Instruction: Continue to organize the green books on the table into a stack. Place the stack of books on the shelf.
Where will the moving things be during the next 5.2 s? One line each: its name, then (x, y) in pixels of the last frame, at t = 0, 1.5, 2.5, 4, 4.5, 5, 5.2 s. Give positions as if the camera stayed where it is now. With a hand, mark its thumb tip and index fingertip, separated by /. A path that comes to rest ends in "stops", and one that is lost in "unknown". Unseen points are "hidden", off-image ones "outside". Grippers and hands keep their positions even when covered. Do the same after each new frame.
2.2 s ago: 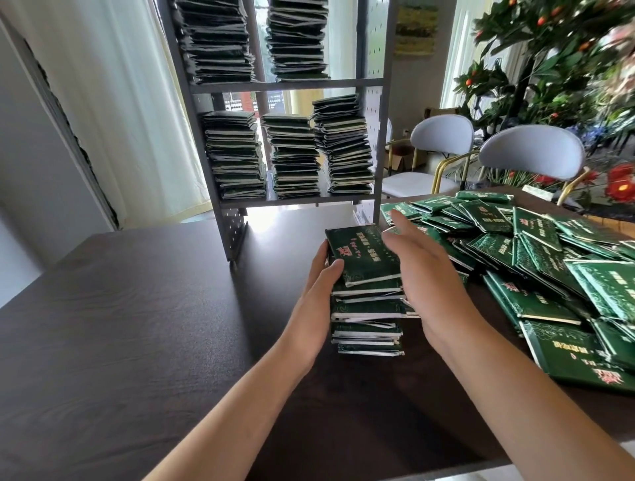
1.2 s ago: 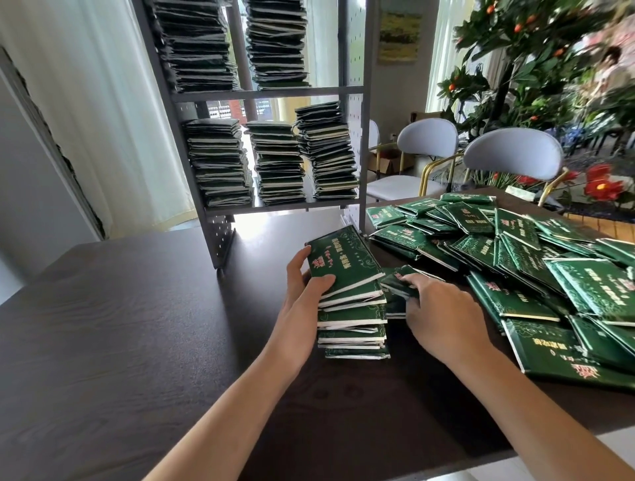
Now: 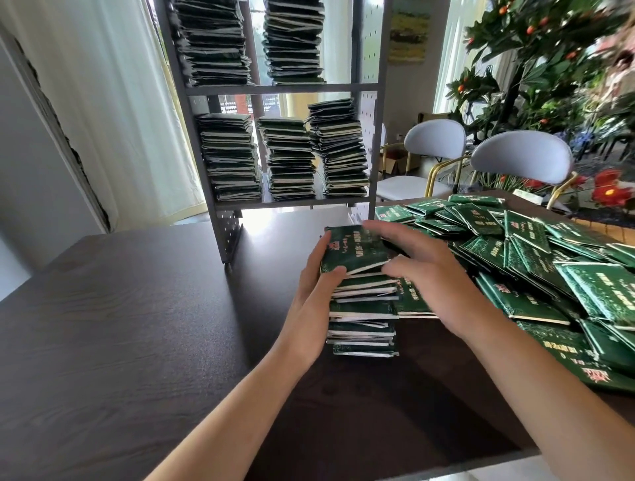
tall stack of green books: (361, 295) (355, 299) (350, 286) (347, 230) (378, 11) (368, 7) (365, 13)
green book: (413, 300) (347, 249) (351, 245) hidden hidden hidden hidden
left hand: (344, 270)/(337, 232) (310, 248)/(342, 242) (332, 234)/(358, 262) (335, 189)/(334, 229) outside/(353, 37) outside/(347, 29) outside/(347, 37)
right hand: (376, 265)/(356, 226) (344, 263)/(333, 239) (388, 231)/(367, 251) (360, 174)/(338, 221) outside outside outside/(349, 7)

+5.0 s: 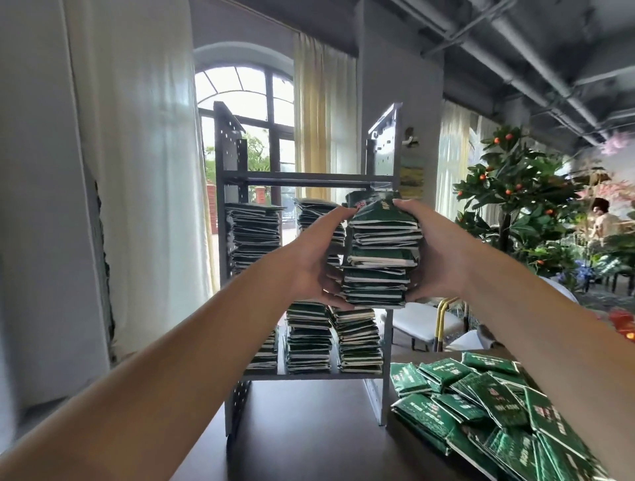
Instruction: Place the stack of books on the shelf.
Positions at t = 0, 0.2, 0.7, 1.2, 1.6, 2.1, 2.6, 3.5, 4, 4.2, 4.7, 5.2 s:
tall stack of green books: (381, 251) (379, 252) (376, 256) (367, 255) (371, 249) (370, 251) (370, 245) (367, 245) (362, 248) (361, 247) stops
left hand: (360, 216)/(364, 257) (360, 217)/(364, 260) (357, 217)/(360, 262) (349, 215)/(353, 260) (356, 208)/(357, 254) (349, 217)/(364, 249) (362, 276)/(341, 250) (360, 285)/(349, 252) (361, 292)/(351, 261) (363, 292)/(349, 258) (363, 278)/(346, 254) (359, 275)/(342, 264)
right hand: (388, 207)/(366, 240) (387, 209)/(366, 243) (382, 211)/(360, 244) (375, 211)/(350, 244) (381, 202)/(359, 238) (377, 209)/(364, 240) (381, 207)/(367, 237) (381, 214)/(382, 176) (375, 227)/(367, 204) (373, 227)/(365, 203) (374, 220)/(370, 194) (372, 220)/(367, 195)

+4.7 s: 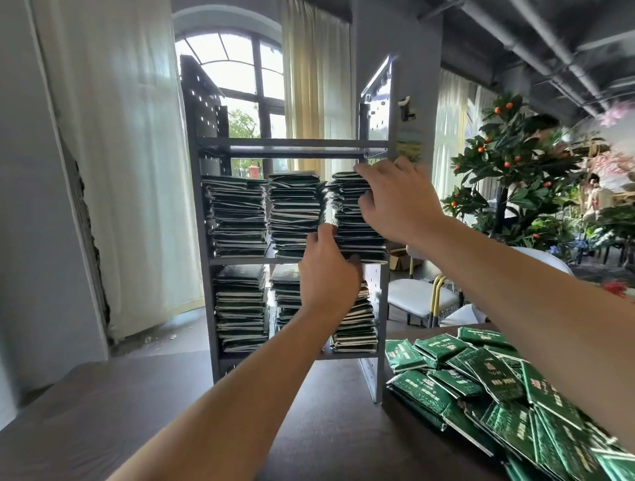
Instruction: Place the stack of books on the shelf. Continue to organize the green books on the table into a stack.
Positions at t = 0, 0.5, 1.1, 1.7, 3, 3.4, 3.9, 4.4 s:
short stack of green books: hidden hidden hidden hidden (469, 433) (420, 477) (352, 479) outside
pair of green books: hidden hidden hidden hidden hidden (461, 452) (471, 453) (434, 458)
left hand: (355, 254)/(336, 229) (351, 251)/(332, 240) (341, 250)/(329, 237) (339, 259)/(335, 239) (458, 451)/(458, 423) outside/(439, 470) (327, 470)/(326, 440) (320, 480)/(321, 458)
right hand: (367, 191)/(361, 162) (364, 190)/(358, 163) (364, 194)/(359, 161) (368, 202)/(365, 166) (507, 457)/(501, 426) (475, 442)/(457, 422) outside/(397, 446) outside/(406, 458)

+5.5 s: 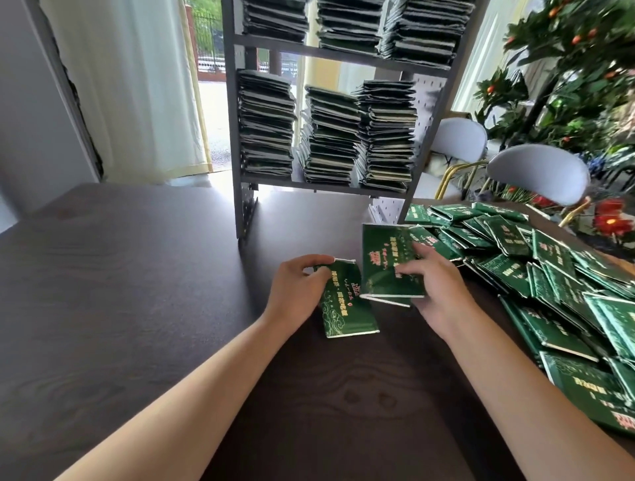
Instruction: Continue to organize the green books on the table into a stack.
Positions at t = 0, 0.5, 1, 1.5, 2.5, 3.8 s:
short stack of green books: (346, 300) (340, 290) (350, 272) (348, 289) (348, 293) (348, 297)
pair of green books: (391, 263) (348, 275) (353, 267) (350, 285) (351, 291) hidden
green book: (431, 242) (431, 242) (431, 242) (431, 242) (407, 263) (352, 288)
left hand: (326, 267)/(334, 259) (334, 267)/(313, 228) (334, 263)/(336, 241) (333, 275)/(339, 248) (340, 278)/(342, 265) (340, 277)/(339, 274)
right hand: (395, 274)/(396, 244) (352, 286)/(356, 254) (357, 273)/(361, 250) (404, 278)/(412, 257) (402, 274)/(419, 254) (408, 278)/(418, 258)

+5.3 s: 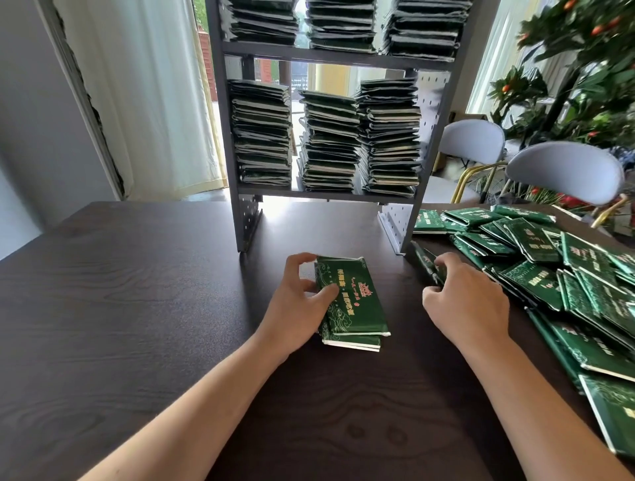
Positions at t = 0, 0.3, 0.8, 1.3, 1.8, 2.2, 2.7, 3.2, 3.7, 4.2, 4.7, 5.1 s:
short stack of green books: (350, 307) (351, 308) (348, 298) (376, 297) (380, 312) (381, 335) (407, 362) (395, 355) (391, 343) (366, 357) (383, 356) (393, 359)
green book: (429, 264) (404, 264) (355, 289) (377, 303) (380, 313) (383, 332) (410, 355) (400, 348) (394, 333) hidden hidden hidden
green book: (611, 414) (611, 414) (611, 414) (611, 414) (611, 414) (611, 414) outside (473, 370) (461, 335) (404, 319) (400, 338) (410, 345)
green book: (589, 347) (589, 347) (589, 347) (589, 347) (589, 347) (589, 347) (589, 347) (589, 347) (589, 347) (589, 347) (589, 347) (605, 358)
left hand: (336, 283)/(320, 254) (338, 285)/(346, 270) (341, 281)/(330, 256) (367, 308)/(348, 229) (370, 322)/(353, 241) (382, 341)/(377, 284) (414, 363)/(403, 304) (400, 350)/(397, 299) (393, 333)/(389, 295) (378, 299)/(393, 309) (388, 319)/(381, 299) (396, 325)/(385, 298)
right hand: (432, 285)/(438, 257) (412, 273)/(409, 257) (360, 298)/(352, 264) (388, 302)/(386, 233) (390, 297)/(393, 230) (397, 301)/(390, 270) (517, 384)/(535, 349) (443, 400)/(448, 346) (472, 344)/(473, 298) (376, 324)/(371, 313) (421, 347)/(401, 309) (518, 354)/(518, 333)

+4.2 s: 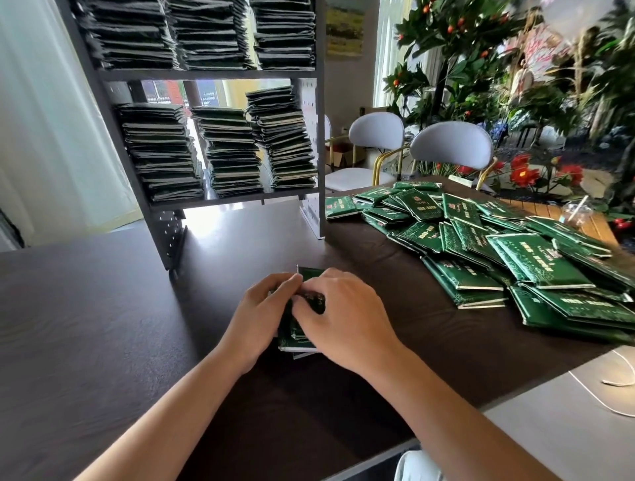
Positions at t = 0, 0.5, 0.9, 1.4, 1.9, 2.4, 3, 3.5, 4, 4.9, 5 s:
short stack of green books: (296, 327) (308, 321) (318, 322) (318, 323) (316, 321) (296, 334) (308, 320) (307, 312) (290, 312) (310, 296) (312, 298)
green book: (311, 283) (314, 301) (325, 306) (325, 306) (323, 305) hidden hidden hidden hidden hidden hidden
green book: (467, 275) (467, 275) (473, 279) (399, 284) (369, 279) (316, 294) (311, 297) (311, 291) hidden hidden hidden
green book: hidden hidden hidden (436, 320) (359, 296) (359, 296) (357, 290) (361, 270) (302, 287) (316, 306) (317, 307)
left hand: (296, 276)/(310, 281) (308, 291)/(300, 276) (315, 294)/(303, 275) (315, 293)/(302, 276) (314, 292)/(301, 277) (290, 270)/(301, 279) (299, 283)/(294, 273) (298, 279)/(290, 271) (271, 263)/(288, 270) (296, 318)/(284, 237) (301, 319)/(285, 236)
right hand: (292, 295)/(291, 289) (335, 305)/(313, 278) (414, 292)/(414, 277) (358, 324)/(357, 284) (369, 294)/(371, 270) (295, 321)/(297, 289) (357, 313)/(340, 286) (368, 285)/(364, 254) (295, 315)/(286, 281) (328, 307)/(322, 241) (324, 305)/(325, 239)

